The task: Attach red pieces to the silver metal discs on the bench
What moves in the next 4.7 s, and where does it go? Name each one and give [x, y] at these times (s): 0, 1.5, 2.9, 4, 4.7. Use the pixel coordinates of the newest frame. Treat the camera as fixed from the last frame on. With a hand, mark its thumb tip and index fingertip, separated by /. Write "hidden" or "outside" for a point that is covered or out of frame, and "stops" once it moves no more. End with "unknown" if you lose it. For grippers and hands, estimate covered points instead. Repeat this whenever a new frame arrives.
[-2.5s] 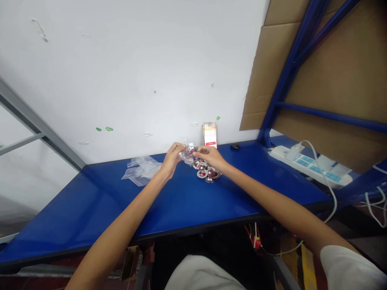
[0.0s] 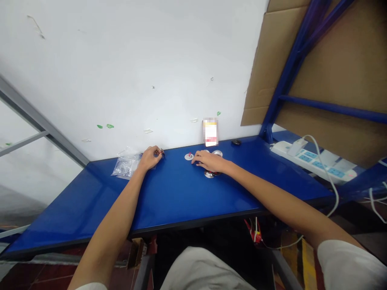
silver metal disc: hidden [188, 155] [175, 158] stops
silver metal disc: hidden [197, 166] [194, 160] [188, 155] [194, 156]
small red piece: hidden [189, 156] [168, 175] [168, 175] hidden
left hand: [162, 154]/[161, 154] [190, 155]/[189, 156] [176, 150]/[177, 150] [187, 158]/[187, 159] [172, 179]/[170, 171]
right hand: [198, 165]/[192, 165] [192, 155]/[192, 155] [192, 160]/[193, 161] [187, 164]/[183, 151] [188, 163]/[186, 153]

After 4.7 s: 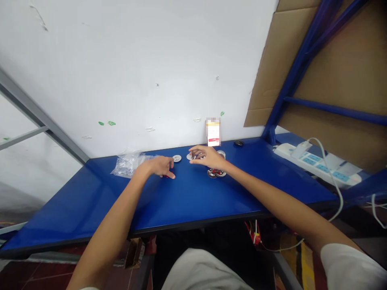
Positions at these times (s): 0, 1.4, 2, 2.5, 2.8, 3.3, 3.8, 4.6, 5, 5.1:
silver metal disc: [196, 155] [179, 154] [178, 153] [178, 153] [178, 152] hidden hidden hidden hidden hidden
silver metal disc: [189, 156] [190, 157] [190, 153] [191, 154] [194, 152] [188, 153] [177, 151] hidden hidden hidden
small red piece: hidden hidden hidden [182, 155] [154, 174] hidden hidden hidden hidden hidden
left hand: [174, 178]/[172, 171] [177, 159]/[178, 158] [190, 154]/[191, 156] [181, 159]/[180, 160] [160, 163]/[150, 165] [186, 154]/[185, 156] [175, 151]/[169, 157] [190, 154]/[187, 159] [193, 157]/[193, 156] [193, 158]/[192, 158]
right hand: [190, 163]/[188, 152] [193, 160]/[188, 157] [194, 151]/[192, 152] [188, 162]/[187, 151] [189, 160]/[188, 149] [188, 160]/[188, 149] [202, 153]/[200, 150] [201, 148]/[201, 148] [193, 152]/[192, 148] [195, 153]/[192, 145]

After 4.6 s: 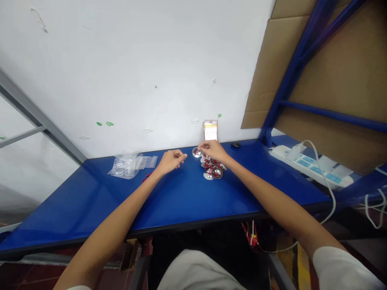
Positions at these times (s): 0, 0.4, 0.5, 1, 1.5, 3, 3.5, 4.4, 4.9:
silver metal disc: [197, 152] [192, 155] [192, 157] [192, 153] [184, 154] [180, 150] [176, 151] stops
left hand: [188, 155]/[185, 160] [190, 158]/[190, 157] [190, 159]/[189, 159] [159, 168]/[148, 167] [182, 154]/[178, 157] [178, 150]/[174, 154] [176, 148]/[171, 152] [187, 153]/[188, 150] [185, 158]/[185, 157]
right hand: [198, 149]/[198, 150] [191, 153]/[190, 149] [192, 154]/[190, 147] [194, 151]/[191, 146] [188, 150]/[188, 147] [203, 148]/[197, 148] [206, 148]/[201, 148] [190, 150]/[194, 152] [191, 154]/[192, 156]

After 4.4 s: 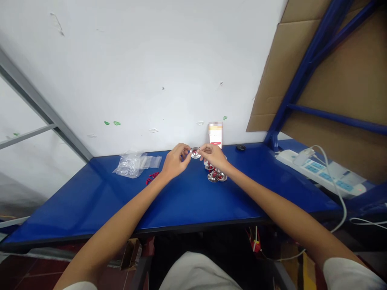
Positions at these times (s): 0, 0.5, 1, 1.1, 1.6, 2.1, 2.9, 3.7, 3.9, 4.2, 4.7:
silver metal disc: [195, 153] [194, 157] [197, 153] [195, 155] [180, 147] [180, 151] [180, 151] [180, 151] [180, 151] [180, 151] hidden
silver metal disc: hidden hidden hidden hidden hidden hidden [202, 157] [199, 150] [202, 149] [197, 152] [182, 148]
small red piece: [195, 153] [192, 155] [159, 174] [156, 175] hidden hidden hidden hidden hidden hidden hidden
small red piece: hidden hidden hidden hidden hidden hidden hidden [190, 155] [177, 163] [157, 174] hidden
left hand: [192, 154]/[193, 151] [190, 159]/[189, 157] [161, 173]/[158, 171] [167, 166]/[165, 165] [183, 149]/[178, 152] [178, 144]/[173, 154] [190, 153]/[187, 162] [187, 159]/[186, 160] [178, 157]/[176, 158] [169, 162]/[158, 164] [184, 149]/[180, 155]
right hand: [195, 151]/[198, 153] [195, 156]/[197, 157] [199, 153]/[200, 155] [197, 155]/[199, 156] [196, 150]/[196, 151] [206, 153]/[204, 153] [202, 156]/[201, 157] [200, 149]/[197, 147] [202, 147]/[199, 145] [198, 152]/[196, 150] [199, 150]/[199, 149]

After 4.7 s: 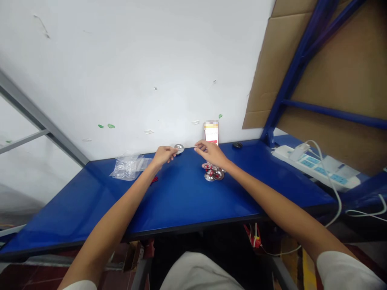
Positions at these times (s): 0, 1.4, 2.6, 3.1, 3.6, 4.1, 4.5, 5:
silver metal disc: [179, 148] [174, 146] hidden [179, 158] [179, 159] [178, 159] [178, 159] hidden
silver metal disc: hidden [202, 160] [200, 162] [201, 163] [196, 158] [196, 158] [190, 159] [177, 160]
small red piece: hidden hidden hidden hidden [195, 158] [190, 160] [155, 177] hidden
left hand: [181, 149]/[177, 155] [173, 147]/[173, 148] [181, 159]/[181, 158] [183, 163]/[180, 152] [192, 159]/[194, 157] [186, 161]/[185, 161] [175, 159]/[170, 161] [179, 159]/[170, 164]
right hand: [196, 151]/[196, 149] [200, 157]/[198, 156] [198, 160]/[196, 159] [198, 160]/[196, 158] [195, 155]/[195, 152] [196, 156]/[194, 153] [191, 156]/[192, 153] [198, 155]/[196, 154]

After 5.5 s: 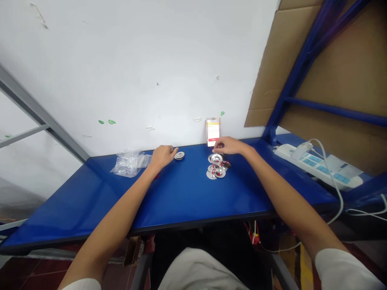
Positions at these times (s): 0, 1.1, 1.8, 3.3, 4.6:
silver metal disc: [216, 158] [197, 156] [190, 156] hidden hidden
silver metal disc: hidden hidden hidden [199, 149] [178, 155]
left hand: [178, 149]/[172, 157] [194, 158]/[194, 157] [188, 156]/[187, 156] [193, 155]/[195, 153] [180, 153]/[176, 151]
right hand: [215, 154]/[215, 153] [195, 153]/[198, 156] [190, 153]/[194, 156] [198, 145]/[203, 148] [202, 148]/[203, 149]

